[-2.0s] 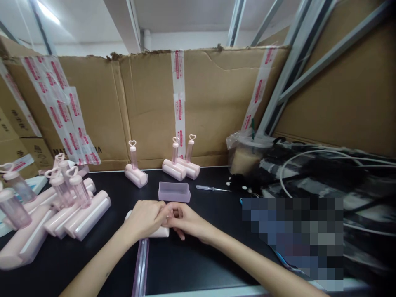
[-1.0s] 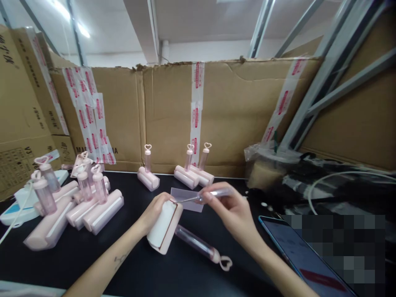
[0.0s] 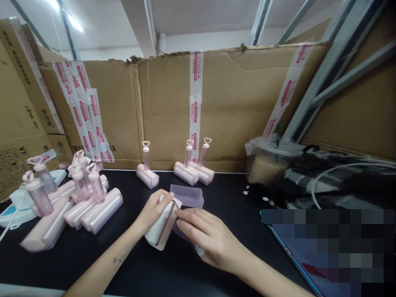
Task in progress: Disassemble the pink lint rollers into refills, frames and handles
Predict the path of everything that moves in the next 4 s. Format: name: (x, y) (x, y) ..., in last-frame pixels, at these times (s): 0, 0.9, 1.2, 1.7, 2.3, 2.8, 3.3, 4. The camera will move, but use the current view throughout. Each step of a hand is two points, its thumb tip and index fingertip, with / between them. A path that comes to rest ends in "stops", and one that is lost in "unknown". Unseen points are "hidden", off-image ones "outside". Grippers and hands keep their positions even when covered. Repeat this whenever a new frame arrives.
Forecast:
clear-handled screwdriver: (191, 234) (200, 218) (223, 204) (228, 208) hidden hidden hidden (196, 219)
white lint refill roll: (158, 220) (164, 220) (161, 214) (155, 208) (157, 212) (159, 208) (156, 195) (164, 215)
pink lint roller frame: (168, 226) (177, 221) (173, 215) (175, 212) (184, 196) (183, 196) (176, 223) hidden
clear handle with heart loop: (183, 233) (190, 220) (190, 220) (193, 220) (201, 210) (206, 213) (202, 233) hidden
left hand: (174, 193)/(173, 202) (168, 184)/(171, 195) (163, 181)/(165, 191) (149, 173)/(153, 180) (163, 190)/(156, 186) (158, 189)/(161, 181) (162, 196)/(159, 182) (181, 230)/(181, 211)
right hand: (191, 230)/(175, 227) (193, 215)/(193, 208) (186, 218)/(192, 217) (188, 213)/(192, 212) (191, 207)/(195, 209) (194, 213)/(195, 210) (195, 235)/(193, 229) (191, 222)/(182, 207)

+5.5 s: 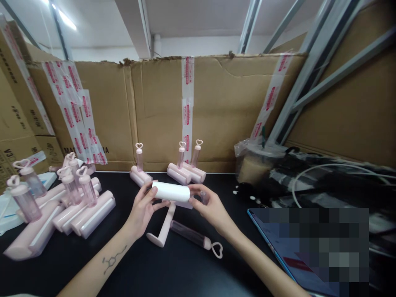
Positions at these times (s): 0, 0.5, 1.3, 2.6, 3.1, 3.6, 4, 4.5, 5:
clear-handled screwdriver: (202, 196) (200, 192) (237, 206) (211, 200) (217, 200) (221, 207) (228, 207) (236, 203) (235, 208)
white lint refill roll: (172, 192) (161, 181) (195, 187) (199, 187) stops
pink lint roller frame: (166, 226) (166, 226) (166, 226) (181, 194) (184, 192) (184, 195) (179, 205) (184, 213) (186, 222)
clear handle with heart loop: (193, 237) (193, 237) (193, 237) (171, 220) (167, 217) (166, 230) (167, 220) (169, 210) (170, 215)
left hand: (156, 187)/(157, 182) (153, 181)/(149, 177) (179, 210)/(166, 198) (183, 208)/(180, 211) (184, 207)/(178, 210) (184, 206)/(187, 209) (183, 216)/(179, 206) (177, 215)/(178, 204) (186, 224)/(186, 220)
right hand: (190, 199)/(187, 189) (192, 193)/(192, 185) (200, 196)/(205, 198) (188, 193)/(204, 200) (191, 195)/(211, 205) (194, 203)/(208, 202) (212, 210)/(214, 190) (236, 186)/(229, 201) (226, 192)/(221, 208)

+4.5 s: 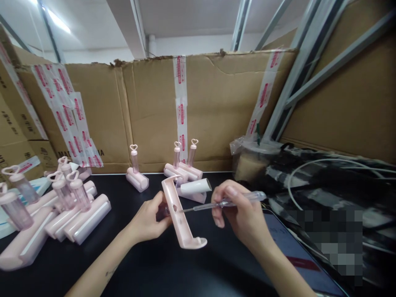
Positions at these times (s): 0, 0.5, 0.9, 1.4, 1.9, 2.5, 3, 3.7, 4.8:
clear-handled screwdriver: (228, 203) (227, 208) (227, 209) (223, 210) (218, 208) (237, 183) (211, 199) (200, 197) hidden
pink lint roller frame: (178, 214) (180, 224) (181, 227) (181, 224) (185, 233) (168, 194) (193, 198) hidden (189, 204)
clear handle with heart loop: (163, 212) (163, 217) (163, 219) (164, 221) (165, 223) (168, 217) (169, 213) (184, 204) (192, 208)
white lint refill roll: (174, 174) (174, 174) (174, 174) (174, 174) (174, 174) (174, 174) (174, 174) (174, 174) (168, 168)
pink roller frame with heart handle: (176, 167) (176, 167) (176, 167) (176, 167) (176, 167) (176, 167) (176, 167) (176, 167) (171, 161)
left hand: (172, 217)/(172, 206) (179, 226)/(180, 221) (176, 220)/(184, 221) (178, 224)/(179, 223) (181, 236)/(178, 231) (167, 196)/(172, 194) (174, 219)/(179, 205) (196, 216)/(200, 211) (172, 199)/(179, 201)
right hand: (227, 186)/(221, 201) (218, 191)/(213, 208) (223, 191)/(220, 211) (218, 193)/(216, 210) (212, 191)/(209, 214) (245, 180)/(214, 184) (195, 197)/(203, 199) (194, 196)/(195, 197) (167, 158)/(170, 153)

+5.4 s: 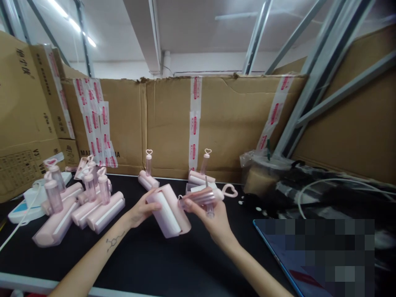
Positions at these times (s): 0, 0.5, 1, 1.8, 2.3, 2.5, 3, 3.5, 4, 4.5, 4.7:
clear-handled screwdriver: (209, 206) (230, 202) (194, 256) (200, 206) (204, 214) (196, 220) (188, 240) (184, 243) (188, 211) (211, 201) (192, 208)
white lint refill roll: (167, 212) (184, 192) (156, 208) (155, 230) (160, 239) (155, 238) (152, 231) (152, 223) (162, 226) (151, 206) (150, 201)
pink roller frame with heart handle: (184, 205) (198, 195) (162, 227) (169, 239) (174, 245) (168, 248) (163, 239) (163, 230) (176, 225) (194, 211) (193, 235)
translucent purple roller cover: (162, 214) (162, 200) (169, 195) stops
left hand: (161, 204)/(164, 191) (160, 202)/(154, 189) unknown
right hand: (190, 200)/(192, 196) (200, 198)/(210, 191) (174, 241)/(166, 250) (192, 195)/(189, 206) (192, 204)/(190, 215) (185, 212)/(183, 220) (181, 230)/(172, 234) (178, 232)/(173, 236) (174, 212)/(185, 213) (198, 194)/(203, 201) (184, 207)/(190, 210)

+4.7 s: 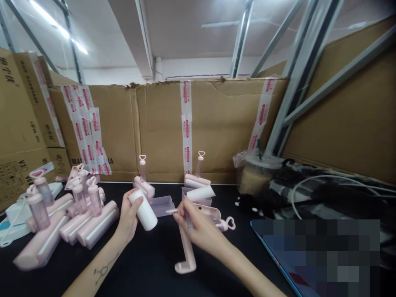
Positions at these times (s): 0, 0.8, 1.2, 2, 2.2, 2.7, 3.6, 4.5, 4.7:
clear-handled screwdriver: (187, 214) (194, 220) (197, 220) (187, 216) (188, 214) (194, 210) (198, 213) (194, 218) (193, 216)
white lint refill roll: (144, 210) (146, 224) (147, 226) (144, 222) (149, 220) (151, 210) (157, 211) (149, 216) (149, 219)
pink roller frame with heart handle: (189, 243) (181, 247) stops
left hand: (141, 193)/(137, 188) (151, 205)/(154, 202) (151, 206)/(157, 205) (154, 195)/(157, 203) (157, 189)/(162, 201) (152, 188)/(164, 194) (155, 207)/(165, 198) (156, 198)/(160, 198) (154, 197)/(160, 200)
right hand: (179, 213)/(185, 217) (182, 215)/(177, 218) (186, 216)/(181, 221) (178, 217)/(169, 212) (178, 209)/(171, 204) (186, 205)/(179, 204) (190, 205)/(182, 208) (183, 213)/(176, 216) (185, 211)/(178, 214)

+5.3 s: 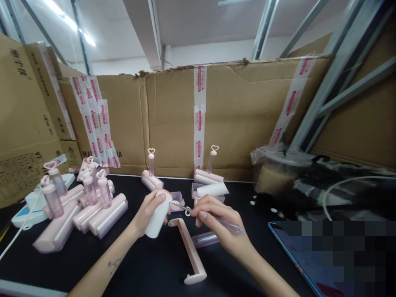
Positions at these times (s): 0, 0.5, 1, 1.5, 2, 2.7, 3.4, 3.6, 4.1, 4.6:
clear-handled screwdriver: (212, 219) (211, 219) (211, 219) (205, 219) (206, 213) (239, 205) (208, 212) (217, 212) (233, 219) (223, 233)
white lint refill roll: (158, 214) (158, 214) (157, 215) (156, 218) (160, 202) (173, 194) (181, 202) stops
pink roller frame with heart handle: (192, 244) (192, 244) (192, 244) (192, 244) (192, 244) (192, 244) (200, 234) (193, 216) (190, 200) (184, 212)
left hand: (164, 194)/(171, 196) (165, 194)/(171, 196) (166, 194)/(171, 197) (166, 191)/(168, 200) (178, 193)/(164, 194) (182, 197)/(181, 184) (189, 240)/(188, 241) (182, 221)/(184, 221) (188, 214)/(185, 197) (192, 220)/(183, 225)
right hand: (201, 211)/(192, 216) (201, 211)/(192, 216) (201, 211)/(192, 216) (195, 214)/(185, 213) (191, 204)/(185, 205) (223, 187)/(213, 190) (199, 206)/(204, 209) (199, 214)/(206, 196) (201, 213)/(201, 198) (189, 229)/(180, 197)

